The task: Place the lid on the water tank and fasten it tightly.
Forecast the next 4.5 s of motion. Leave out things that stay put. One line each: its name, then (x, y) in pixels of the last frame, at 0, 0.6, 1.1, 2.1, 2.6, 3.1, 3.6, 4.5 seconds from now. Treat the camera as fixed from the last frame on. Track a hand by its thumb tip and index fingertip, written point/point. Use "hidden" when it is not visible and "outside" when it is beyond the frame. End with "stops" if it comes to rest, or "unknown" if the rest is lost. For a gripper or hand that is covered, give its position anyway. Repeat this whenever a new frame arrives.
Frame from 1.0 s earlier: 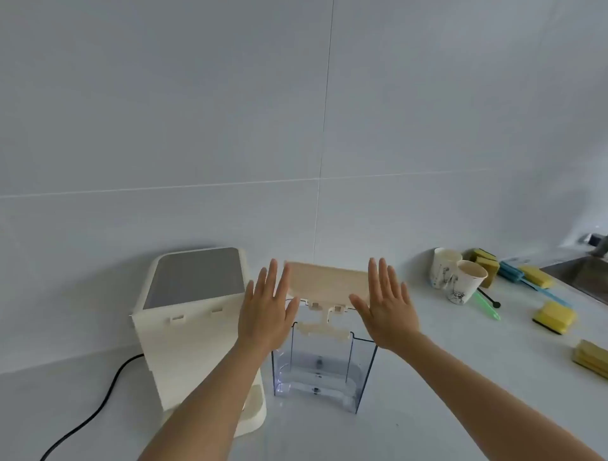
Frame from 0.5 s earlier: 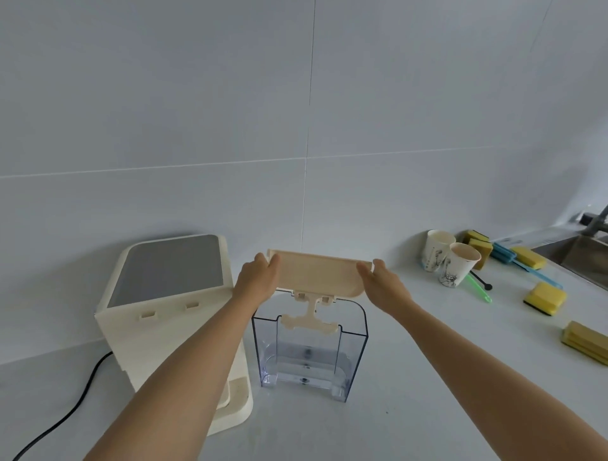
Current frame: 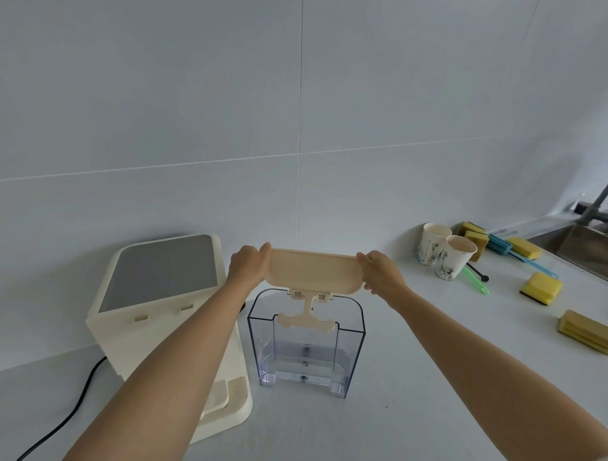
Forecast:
beige tank lid: (313, 272) (308, 285) (302, 304) (305, 308) (305, 306) (301, 320) (294, 321) (297, 317)
clear plastic water tank: (306, 350) (306, 350) (306, 350) (306, 350) (307, 354) (305, 371) (293, 377) (297, 386)
left hand: (266, 244)/(265, 263) (257, 269)/(255, 276) (251, 307)/(252, 322) (279, 304)/(266, 318) (276, 300)/(269, 313) (276, 285)/(284, 298) (284, 277)/(288, 291) (320, 367)/(316, 370)
right hand: (359, 255)/(362, 271) (359, 281)/(356, 284) (356, 316)/(353, 307) (335, 292)/(342, 278) (336, 306)/(341, 307) (304, 339)/(334, 337) (306, 319)/(327, 335) (285, 288)/(282, 273)

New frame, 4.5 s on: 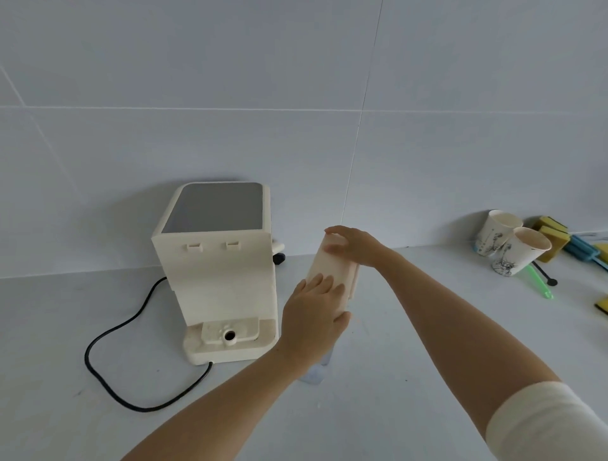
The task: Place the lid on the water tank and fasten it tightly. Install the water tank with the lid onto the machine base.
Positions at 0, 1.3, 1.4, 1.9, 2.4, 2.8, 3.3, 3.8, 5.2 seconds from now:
beige tank lid: (333, 273) (341, 278) (339, 277) (340, 277) (342, 275) (312, 240) (228, 219) (214, 224) (219, 250)
clear plastic water tank: (321, 337) (333, 326) (333, 326) (332, 324) (334, 321) (310, 299) (231, 285) (211, 284) (214, 304)
left hand: (346, 321)/(343, 324) (299, 289)/(302, 259) (301, 295)/(297, 247) (311, 312)/(309, 269) (311, 311)/(307, 265) (278, 288)/(276, 244) (193, 275)/(193, 228) (175, 275)/(177, 230) (181, 297)/(179, 253)
right hand: (325, 244)/(325, 230) (375, 270)/(385, 272) (373, 276)/(381, 268) (359, 330)/(387, 278) (360, 327)/(382, 274) (340, 299)/(357, 242) (263, 279)/(278, 221) (242, 285)/(255, 235) (244, 304)/(257, 254)

